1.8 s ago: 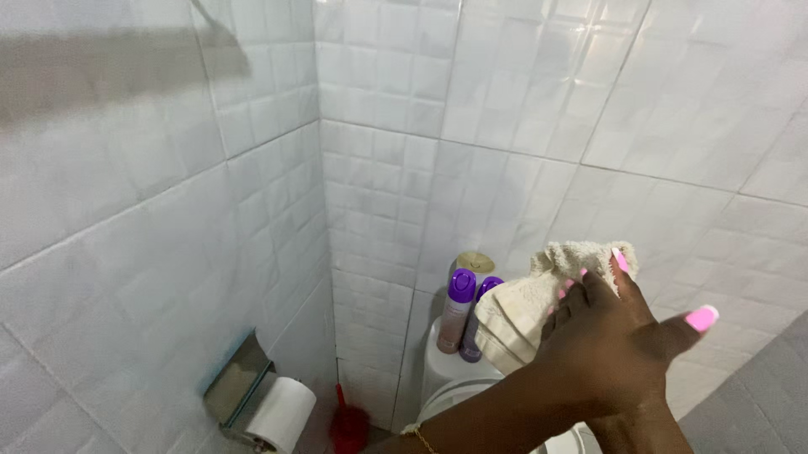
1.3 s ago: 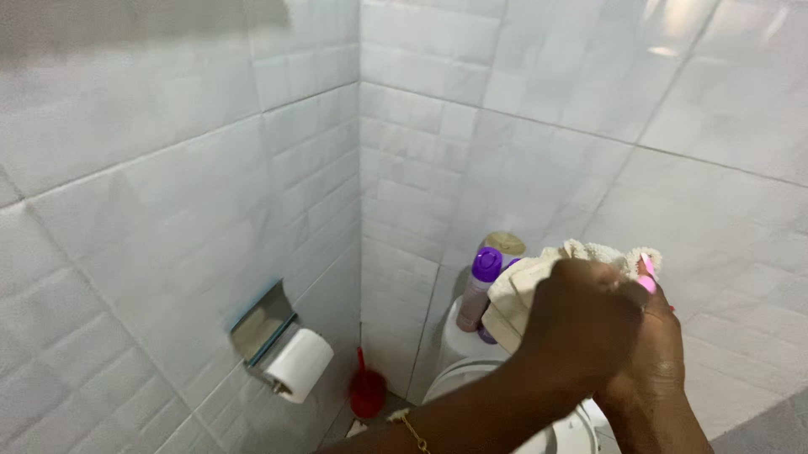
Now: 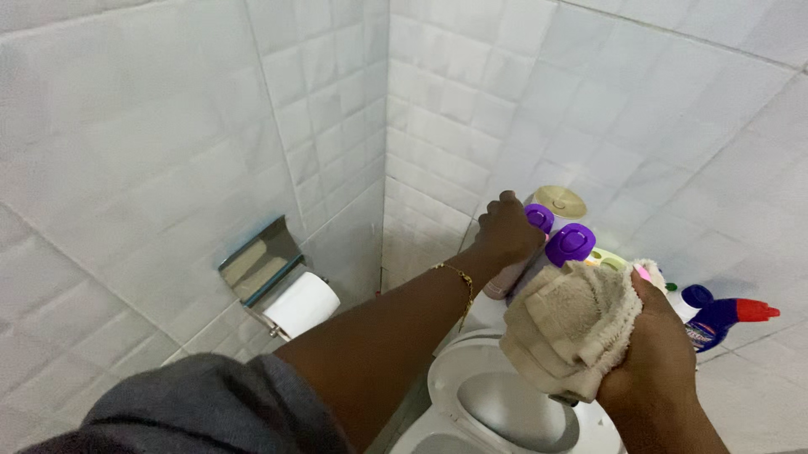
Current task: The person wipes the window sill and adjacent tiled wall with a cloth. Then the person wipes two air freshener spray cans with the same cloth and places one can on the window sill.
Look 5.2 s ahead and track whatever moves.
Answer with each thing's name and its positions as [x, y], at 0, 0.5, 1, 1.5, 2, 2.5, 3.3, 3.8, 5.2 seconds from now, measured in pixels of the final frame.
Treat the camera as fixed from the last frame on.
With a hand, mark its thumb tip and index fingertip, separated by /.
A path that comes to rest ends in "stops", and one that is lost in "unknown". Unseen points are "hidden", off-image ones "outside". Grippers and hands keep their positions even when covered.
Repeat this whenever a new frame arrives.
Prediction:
cream terry cloth: [574, 328] [565, 324] [570, 329] [601, 332] [668, 241] outside outside hidden hidden
pink strawberry air freshener can with purple cap: [516, 255] [510, 259] [504, 262] [489, 243] [578, 236] [723, 227] outside outside outside
left hand: [547, 237]/[508, 201] [528, 239]/[512, 212] [530, 247]/[505, 214] [525, 208]/[497, 182] [636, 133]/[577, 139] outside unknown
right hand: [641, 268]/[593, 257] [634, 274]/[590, 265] [642, 272]/[596, 261] [678, 278]/[631, 270] [762, 195]/[710, 187] outside unknown

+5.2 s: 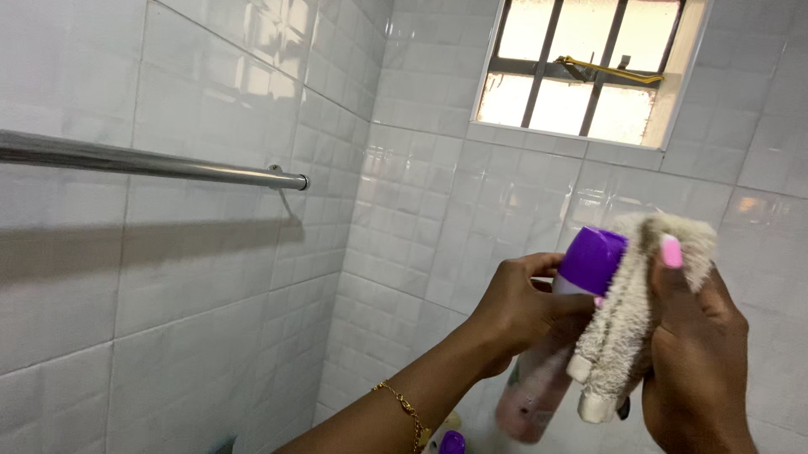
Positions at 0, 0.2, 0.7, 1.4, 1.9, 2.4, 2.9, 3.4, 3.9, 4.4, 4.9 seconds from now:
cream terry cloth: [627, 315] [601, 319] [624, 310] [630, 309] [628, 308] [621, 319] [606, 316] [620, 300] [616, 310] [658, 294] [629, 301]
pink strawberry air freshener can with purple cap: [557, 338] [564, 342] [576, 336] [574, 343] [561, 342] [557, 347] [562, 351] [561, 355] [562, 359] [582, 340] [576, 332]
left hand: [594, 309]/[576, 271] [584, 317]/[583, 283] [604, 303]/[598, 287] [610, 315]/[594, 282] [597, 322]/[588, 275] [586, 324]/[580, 291] [594, 301]/[582, 256] [613, 296]/[592, 265] [597, 301]/[599, 280] [604, 273]/[568, 262] [591, 237]/[579, 259]
right hand: [671, 252]/[638, 237] [601, 268]/[595, 250] [633, 250]/[629, 229] [652, 243]/[634, 223] [650, 247]/[617, 228] [631, 256]/[609, 239] [600, 262]/[598, 229] [633, 235]/[627, 229] [617, 248]/[619, 240] [704, 231]/[680, 232] [642, 236]/[625, 217]

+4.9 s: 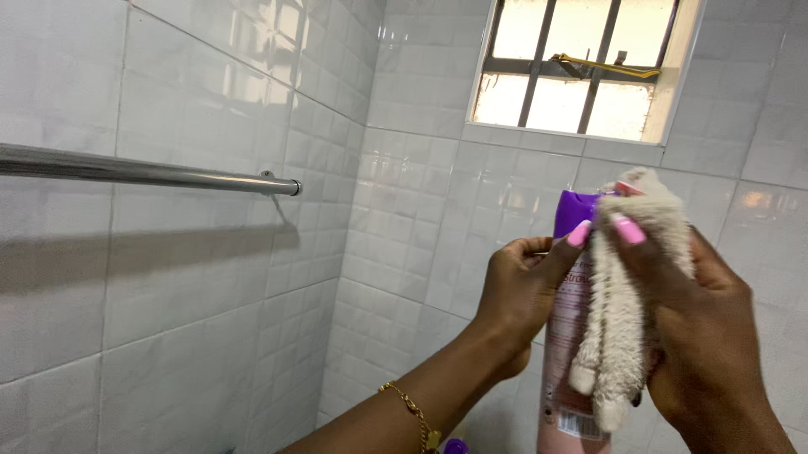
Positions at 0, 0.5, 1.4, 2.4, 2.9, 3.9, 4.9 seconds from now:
cream terry cloth: [622, 298] [630, 290] [645, 294] [624, 311] [646, 311] [618, 317] [619, 327]
pink strawberry air freshener can with purple cap: [571, 330] [595, 340] [608, 334] [589, 314] [589, 322] [568, 320] [568, 318]
left hand: [582, 235]/[572, 256] [607, 235]/[614, 266] [645, 234]/[647, 276] [604, 170]/[606, 209] [635, 202]/[606, 219] [600, 198]/[597, 235] [622, 231]/[585, 230]
right hand: [632, 232]/[615, 213] [632, 234]/[639, 204] [665, 213]/[642, 215] [609, 244]/[598, 247] [661, 246]/[623, 284] [632, 266]/[590, 289] [652, 261]/[599, 280]

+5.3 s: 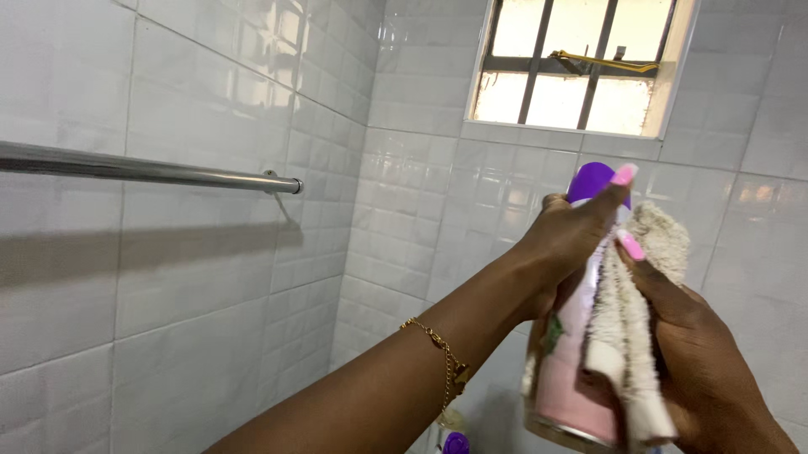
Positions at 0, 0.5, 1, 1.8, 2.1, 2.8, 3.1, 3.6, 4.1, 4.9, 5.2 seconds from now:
cream terry cloth: [627, 322] [661, 324] [634, 319] [592, 326] [652, 327] [619, 307] [638, 308] [607, 307] [585, 347] [611, 356] [592, 356]
pink strawberry air freshener can with purple cap: [579, 309] [598, 307] [590, 288] [560, 283] [596, 284] [585, 278] [587, 277] [569, 266] [561, 256] [578, 266] [564, 271]
left hand: [629, 176]/[605, 221] [639, 226]/[615, 248] [629, 187]/[576, 221] [589, 180]/[596, 229] [593, 204]/[596, 226] [586, 193]/[608, 216] [621, 209]/[613, 249] [596, 211]/[598, 241] [578, 198]/[575, 215] [596, 217]/[591, 248] [592, 242]/[580, 265]
right hand: [645, 258]/[600, 269] [671, 274]/[629, 285] [654, 261]/[610, 271] [593, 265]/[573, 274] [666, 267]/[623, 281] [641, 236]/[599, 254] [661, 234]/[610, 258] [612, 235]/[587, 250] [595, 290]/[583, 305] [632, 275]/[594, 299] [606, 287]/[585, 305]

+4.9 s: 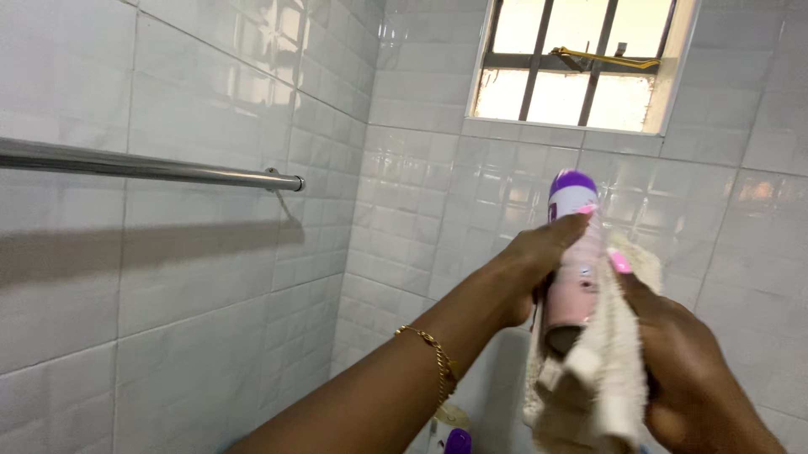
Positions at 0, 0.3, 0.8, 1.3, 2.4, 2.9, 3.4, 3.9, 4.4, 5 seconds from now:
cream terry cloth: [605, 349] [587, 349] [577, 329] [577, 343] [552, 369] [647, 361] [554, 315] [613, 353] [568, 341] [604, 359]
pink strawberry air freshener can with purple cap: [572, 261] [558, 266] [509, 246] [515, 255] [511, 239] [514, 241] [541, 263] [571, 262] [542, 257] [545, 262]
left hand: [589, 212]/[585, 243] [585, 237]/[574, 259] [511, 210]/[512, 236] [491, 228]/[520, 253] [503, 210]/[511, 233] [498, 202]/[505, 233] [562, 249]/[578, 258] [574, 245]/[582, 258] [515, 231]/[552, 256] [541, 226]/[558, 256]
right hand: [625, 269]/[588, 293] [599, 281]/[579, 299] [581, 287]/[599, 256] [572, 326]/[606, 293] [570, 294]/[577, 308] [693, 286]/[662, 290] [558, 265]/[582, 228] [604, 288]/[592, 317] [559, 276]/[583, 297] [626, 282]/[598, 315]

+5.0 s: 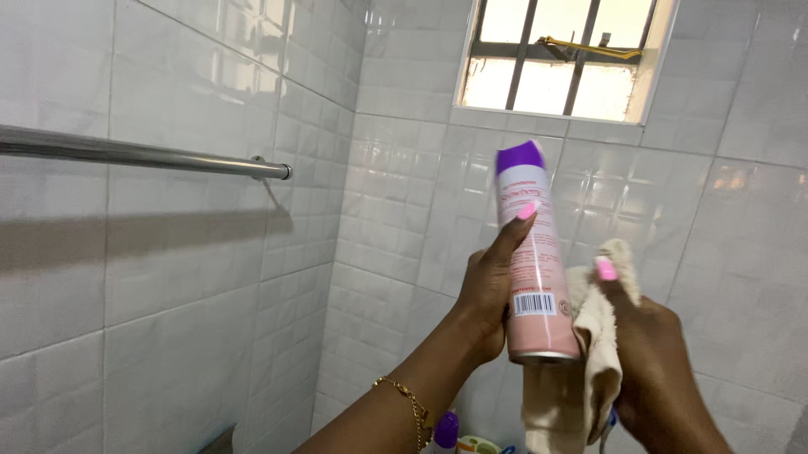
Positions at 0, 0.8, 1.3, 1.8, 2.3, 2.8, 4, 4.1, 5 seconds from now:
cream terry cloth: [590, 347] [544, 291] [596, 241] [573, 288] [631, 257] [631, 243] [555, 305] [541, 310] [552, 349]
pink strawberry air freshener can with purple cap: [533, 252] [547, 285] [561, 307] [553, 301] [563, 295] [576, 279] [572, 227] [566, 224] [506, 285]
left hand: [529, 216]/[546, 246] [537, 252]/[564, 271] [551, 241]/[578, 291] [541, 237]/[575, 279] [534, 241]/[605, 285] [519, 226]/[556, 274] [451, 200]/[498, 221] [449, 205]/[493, 223] [533, 238]/[512, 234]
right hand: [612, 271]/[584, 303] [547, 248]/[549, 215] [618, 194]/[584, 207] [575, 229]/[565, 263] [635, 178]/[589, 197] [641, 176]/[636, 195] [535, 247]/[528, 255] [521, 247]/[520, 256] [568, 277]/[545, 296]

